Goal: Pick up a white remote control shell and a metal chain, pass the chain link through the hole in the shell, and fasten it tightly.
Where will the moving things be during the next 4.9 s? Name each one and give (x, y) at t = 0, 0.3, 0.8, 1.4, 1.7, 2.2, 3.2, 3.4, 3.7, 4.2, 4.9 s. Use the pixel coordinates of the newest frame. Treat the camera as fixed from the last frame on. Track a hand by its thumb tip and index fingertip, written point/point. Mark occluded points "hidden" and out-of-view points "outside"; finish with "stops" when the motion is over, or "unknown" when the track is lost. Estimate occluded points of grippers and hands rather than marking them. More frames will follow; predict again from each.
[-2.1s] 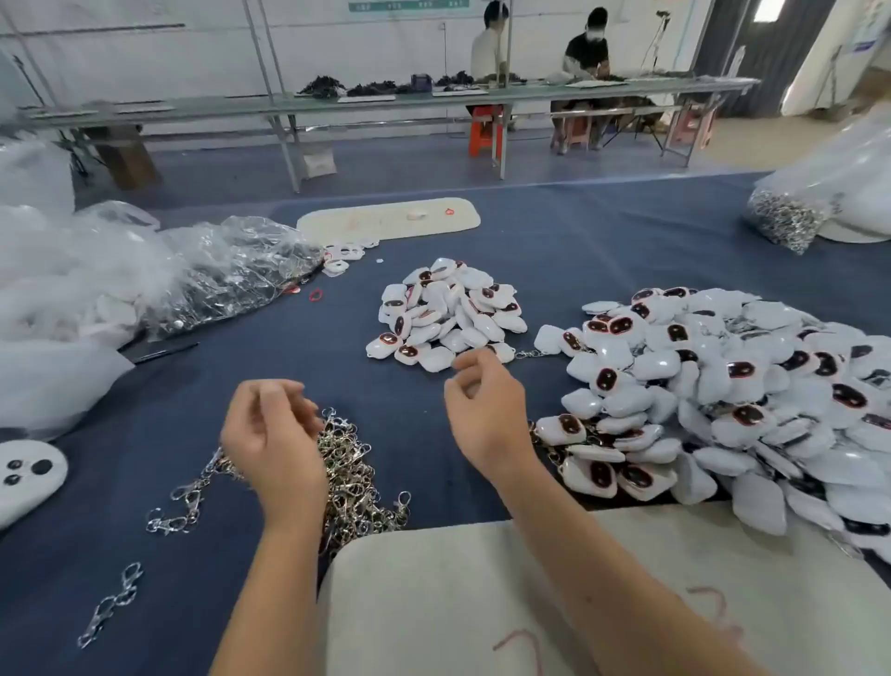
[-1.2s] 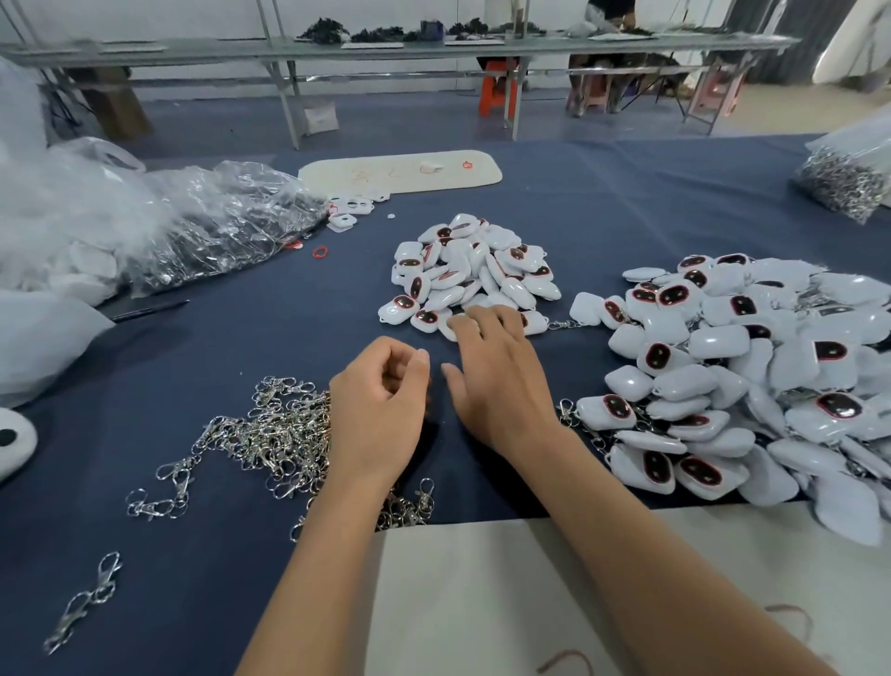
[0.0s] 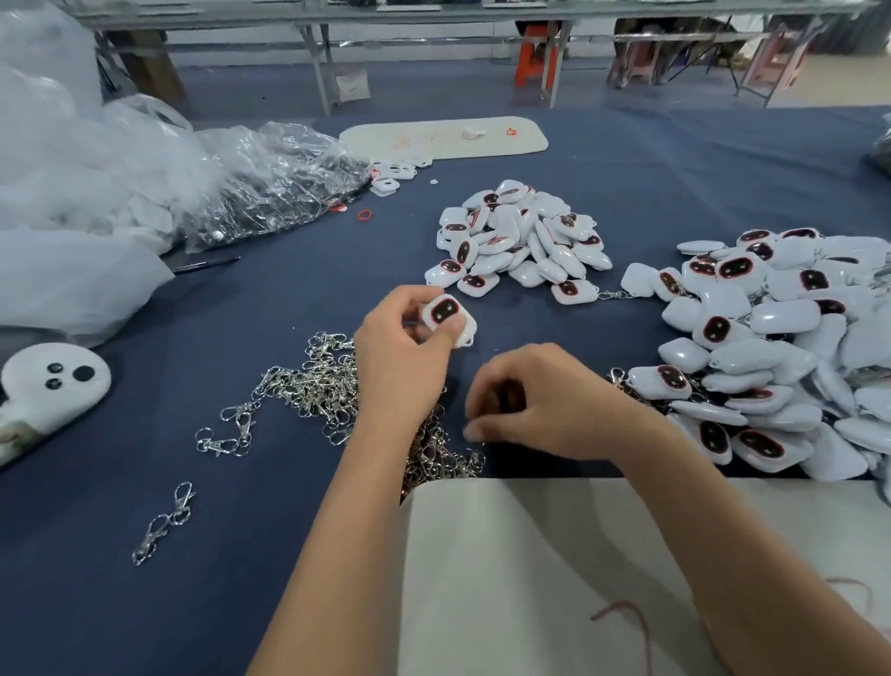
white remote control shell: (448, 319) (439, 319) (457, 340) (465, 348) (457, 341) (479, 335) (543, 345) (544, 345) (558, 334) (553, 338) (553, 340)
metal chain with clasp: (473, 459) (478, 465) (510, 348) (507, 345) (497, 335) (523, 318) (505, 347) (496, 344) (508, 339) (505, 348) (506, 348)
left hand: (456, 321)/(451, 299) (450, 317)/(426, 306) (459, 333)/(489, 326) (501, 346)/(494, 352) (490, 335)/(494, 344) (516, 323)/(522, 328) (495, 339)/(499, 342) (494, 328)/(497, 336) (497, 336)/(508, 339) (499, 336)/(508, 338) (495, 326)/(506, 335)
right hand: (464, 430)/(476, 417) (469, 456)/(482, 447) (521, 336)/(511, 329) (523, 345)/(507, 328) (502, 345)/(503, 325) (497, 346)/(510, 318) (515, 333)/(504, 334) (509, 340)/(504, 343) (519, 328)/(511, 334) (514, 334)/(507, 342) (515, 332)/(512, 342)

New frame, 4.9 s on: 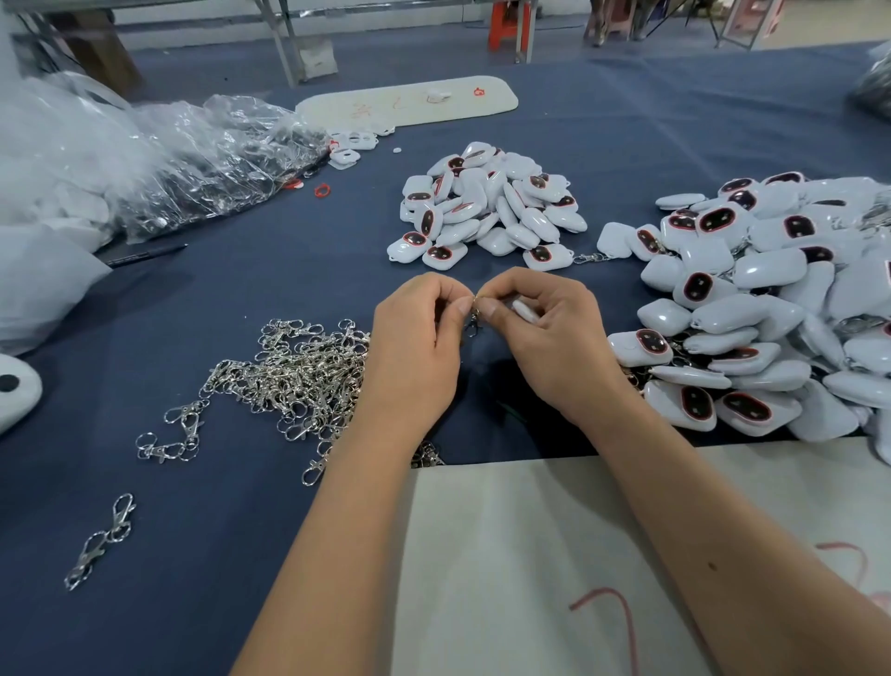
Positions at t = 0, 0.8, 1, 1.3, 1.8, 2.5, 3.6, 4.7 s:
white remote control shell: (525, 311) (543, 289) (538, 272) (513, 296) (521, 296) (517, 318) (534, 289) (512, 300)
left hand: (459, 299)/(471, 308) (458, 315)/(472, 329) (463, 320)/(473, 331) (459, 321)/(472, 334) (462, 321)/(474, 336) (449, 314)/(461, 326) stops
right hand: (482, 305)/(477, 316) (509, 295)/(533, 270) (515, 279)/(528, 282) (518, 286)/(503, 286) (515, 288)/(507, 297) (487, 316)/(473, 318) (494, 285)/(520, 268) (509, 276)/(499, 289)

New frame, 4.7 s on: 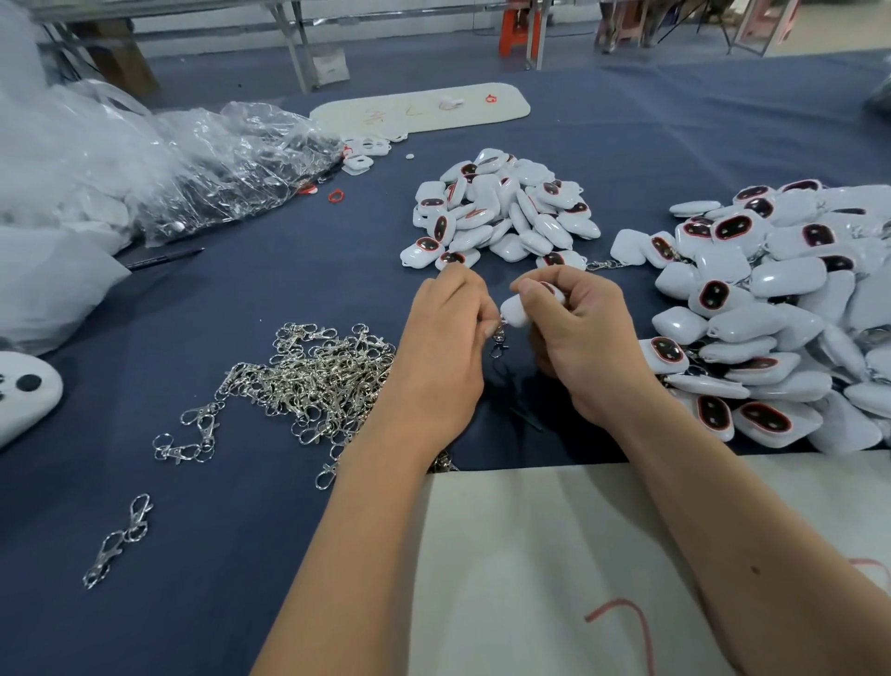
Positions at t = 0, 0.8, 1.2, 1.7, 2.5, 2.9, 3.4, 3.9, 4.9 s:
white remote control shell: (526, 307) (515, 312) (529, 297) (525, 299) (527, 285) (507, 302) (511, 282) (514, 294) (514, 280)
metal chain with clasp: (498, 339) (496, 331) (502, 329) (500, 305) (500, 284) (481, 310) (485, 284) (457, 308) (487, 285)
left hand: (467, 322)/(482, 331) (462, 327)/(489, 320) (488, 298)/(498, 310) (487, 313)/(497, 303) (502, 305)/(493, 288) (463, 316)/(483, 314) (483, 303)/(483, 283) (478, 304)/(495, 296) (481, 306)/(490, 294)
right hand: (524, 282)/(513, 296) (524, 301)/(521, 304) (534, 285)/(533, 286) (529, 286)/(528, 288) (538, 263)/(526, 271) (516, 267)/(516, 291) (522, 264)/(511, 271) (524, 274)/(518, 278) (530, 272)/(516, 267)

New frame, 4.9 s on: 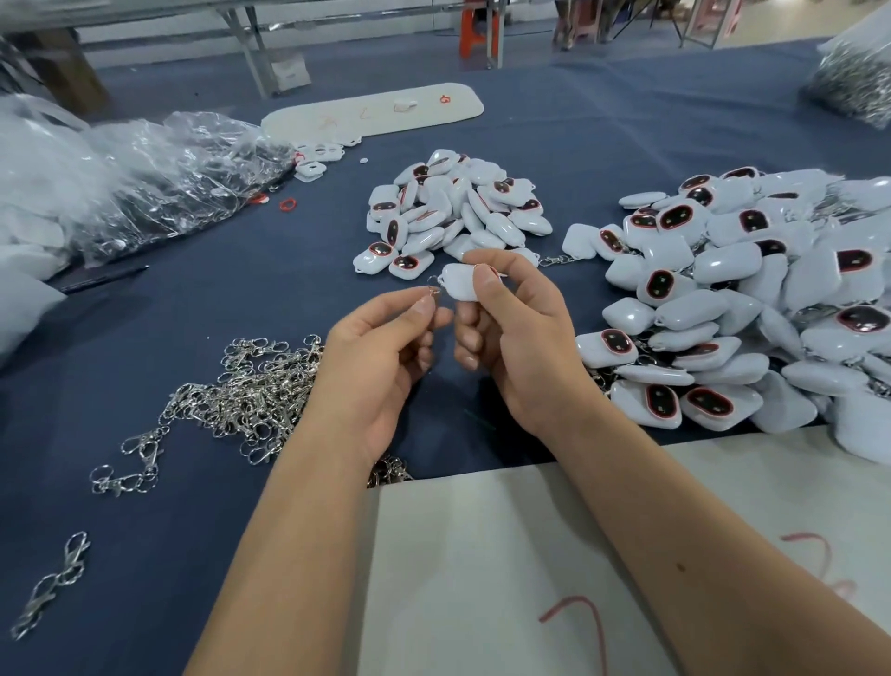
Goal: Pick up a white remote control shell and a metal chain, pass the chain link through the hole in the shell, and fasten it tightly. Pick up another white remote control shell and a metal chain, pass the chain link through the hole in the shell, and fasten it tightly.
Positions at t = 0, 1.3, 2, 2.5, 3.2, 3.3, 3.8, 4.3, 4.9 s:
white remote control shell: (464, 282) (458, 296) (566, 269) (597, 283) stops
metal chain with clasp: (434, 289) (430, 304) (518, 282) hidden hidden hidden hidden hidden hidden
white remote control shell: (523, 256) (523, 256) (523, 256) (515, 254) (439, 339) (434, 339) (410, 341) (459, 324) (460, 311)
metal chain with clasp: hidden hidden hidden hidden hidden (372, 386) (371, 385) (424, 299) (430, 295)
left hand: (430, 309)/(438, 297) (413, 307)/(422, 318) (432, 310)/(436, 306) (425, 318)/(421, 304) (378, 303)/(372, 293) (340, 299)/(342, 291) (327, 300)/(331, 298) (385, 301)/(401, 298) (414, 318)/(419, 311)
right hand: (475, 273)/(461, 269) (467, 278)/(458, 277) (549, 249)/(553, 242) (463, 314)/(491, 257) (423, 331)/(430, 311) (418, 340)/(425, 315) (374, 379)/(365, 372) (431, 319)/(433, 328) (437, 307)/(439, 321)

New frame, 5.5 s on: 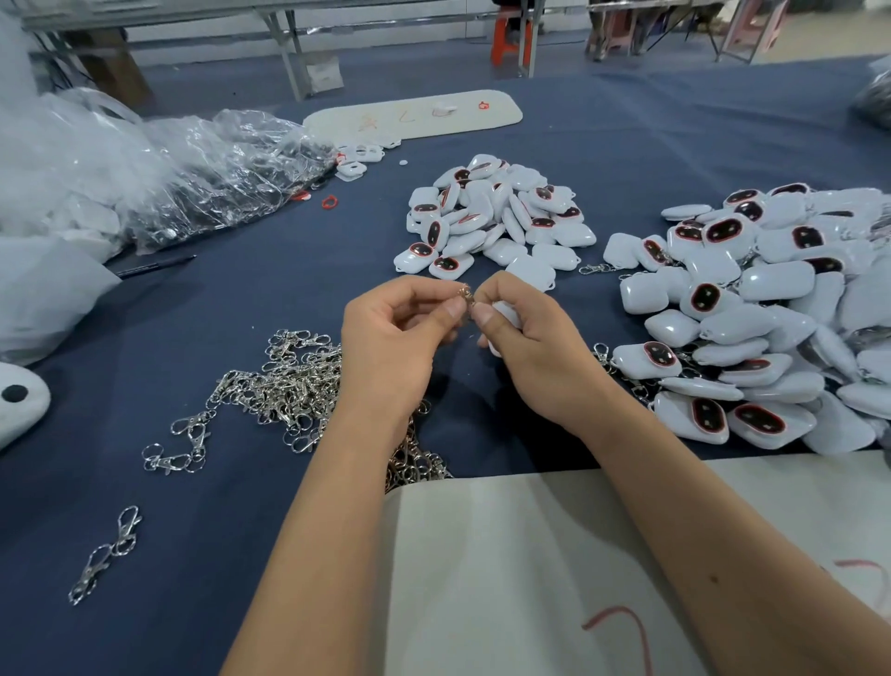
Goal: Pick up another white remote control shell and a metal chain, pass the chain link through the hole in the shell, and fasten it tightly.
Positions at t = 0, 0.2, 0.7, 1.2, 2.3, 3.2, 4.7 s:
white remote control shell: (503, 323) (507, 324) (509, 327) (516, 312) (526, 316) (515, 320) (531, 301)
metal chain with clasp: (466, 295) (472, 301) (471, 300) (466, 306) (486, 318) (462, 318) (482, 306)
left hand: (457, 307)/(461, 295) (447, 309)/(456, 297) (473, 313)/(473, 284) (437, 292)/(452, 303) (473, 306)/(482, 307) (445, 305)/(457, 319) (462, 294)/(477, 304)
right hand: (478, 309)/(479, 325) (481, 306)/(485, 326) (480, 311)/(479, 333) (487, 305)/(488, 325) (488, 299)/(482, 307) (484, 313)/(473, 315) (491, 295)/(487, 301)

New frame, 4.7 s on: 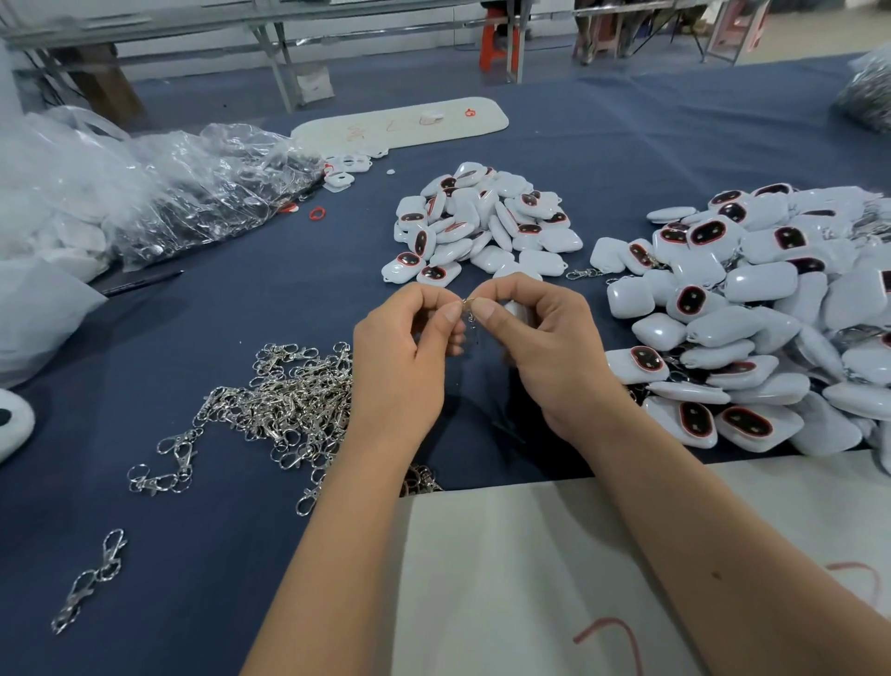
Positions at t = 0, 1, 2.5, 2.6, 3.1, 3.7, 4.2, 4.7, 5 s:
white remote control shell: (517, 309) (511, 302) (500, 332) (500, 335) (510, 325) (508, 316) (512, 317) (493, 290) (490, 289)
metal chain with clasp: (468, 315) (463, 330) (485, 349) (486, 352) (495, 342) (492, 343) (502, 347) (460, 311) (452, 312)
left hand: (446, 305)/(461, 314) (447, 317)/(456, 327) (467, 343)/(474, 351) (468, 346)/(475, 354) (476, 333)/(489, 341) (477, 327)/(486, 333) (489, 329)/(491, 337) (454, 301)/(452, 288) (446, 305)/(445, 297)
right hand: (476, 305)/(472, 310) (497, 299)/(518, 278) (505, 289)/(508, 325) (506, 289)/(508, 326) (517, 286)/(499, 318) (520, 274)/(498, 306) (525, 273)/(509, 312) (481, 295)/(480, 282) (479, 288)/(477, 281)

